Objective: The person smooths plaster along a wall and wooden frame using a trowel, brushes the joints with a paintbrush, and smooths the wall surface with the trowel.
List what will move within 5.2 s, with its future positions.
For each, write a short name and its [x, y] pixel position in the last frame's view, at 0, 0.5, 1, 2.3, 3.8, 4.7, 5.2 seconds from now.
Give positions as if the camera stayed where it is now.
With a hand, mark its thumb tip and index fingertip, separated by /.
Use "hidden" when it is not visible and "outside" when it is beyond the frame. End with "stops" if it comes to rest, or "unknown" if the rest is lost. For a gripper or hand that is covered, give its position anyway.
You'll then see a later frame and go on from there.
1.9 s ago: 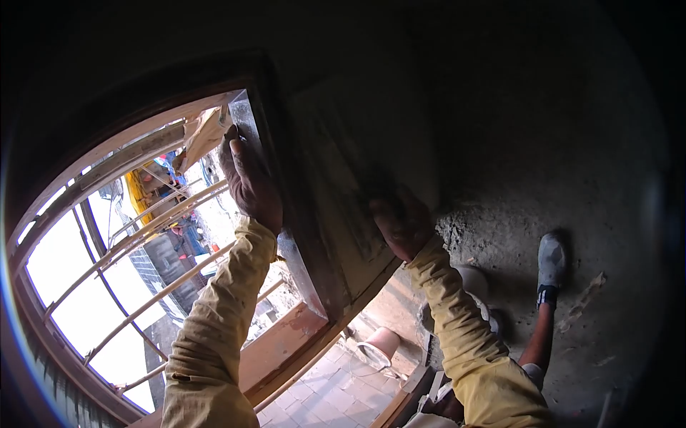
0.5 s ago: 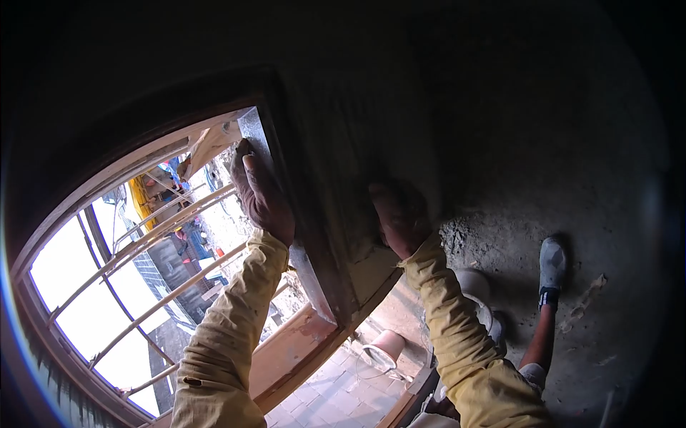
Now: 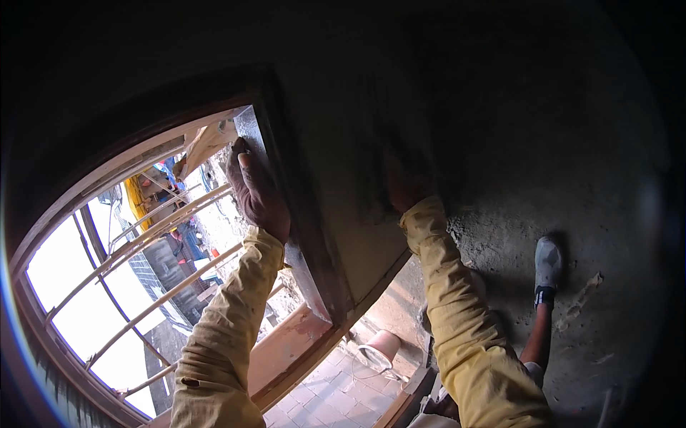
rectangular plastering trowel: [390, 144] [355, 196] [347, 174] [358, 210] [350, 178] [351, 225] [361, 233]
right hand: [382, 161]/[393, 156] [366, 213]/[372, 223] [364, 200]/[373, 188] [374, 234]/[386, 209] [374, 210]/[384, 186] [365, 247]/[370, 254] [381, 264]/[390, 248]

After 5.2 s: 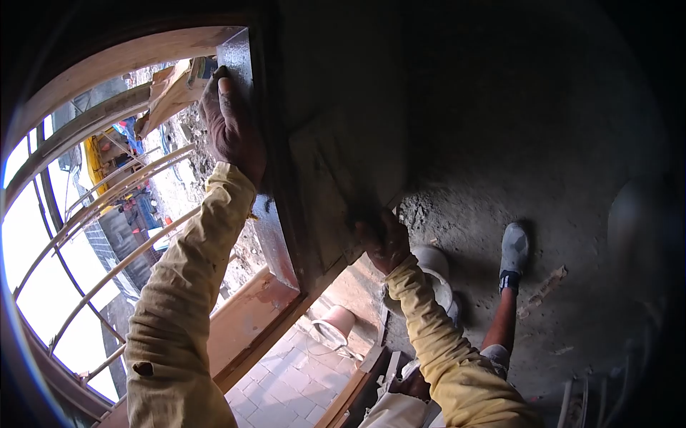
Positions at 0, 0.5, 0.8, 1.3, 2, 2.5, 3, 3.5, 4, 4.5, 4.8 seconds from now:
rectangular plastering trowel: [338, 190] [359, 66] [359, 100] [372, 124] [413, 109] [361, 126] [340, 166] [340, 162] [340, 153] [337, 109] [340, 97]
right hand: [358, 226]/[368, 210] [374, 86]/[379, 69] [377, 111]/[384, 107] [373, 145]/[373, 153] [393, 145]/[403, 133] [329, 217]/[354, 189] [313, 243]/[346, 213] [312, 244]/[315, 223] [305, 232]/[344, 200] [296, 194]/[328, 166] [306, 184]/[311, 157]

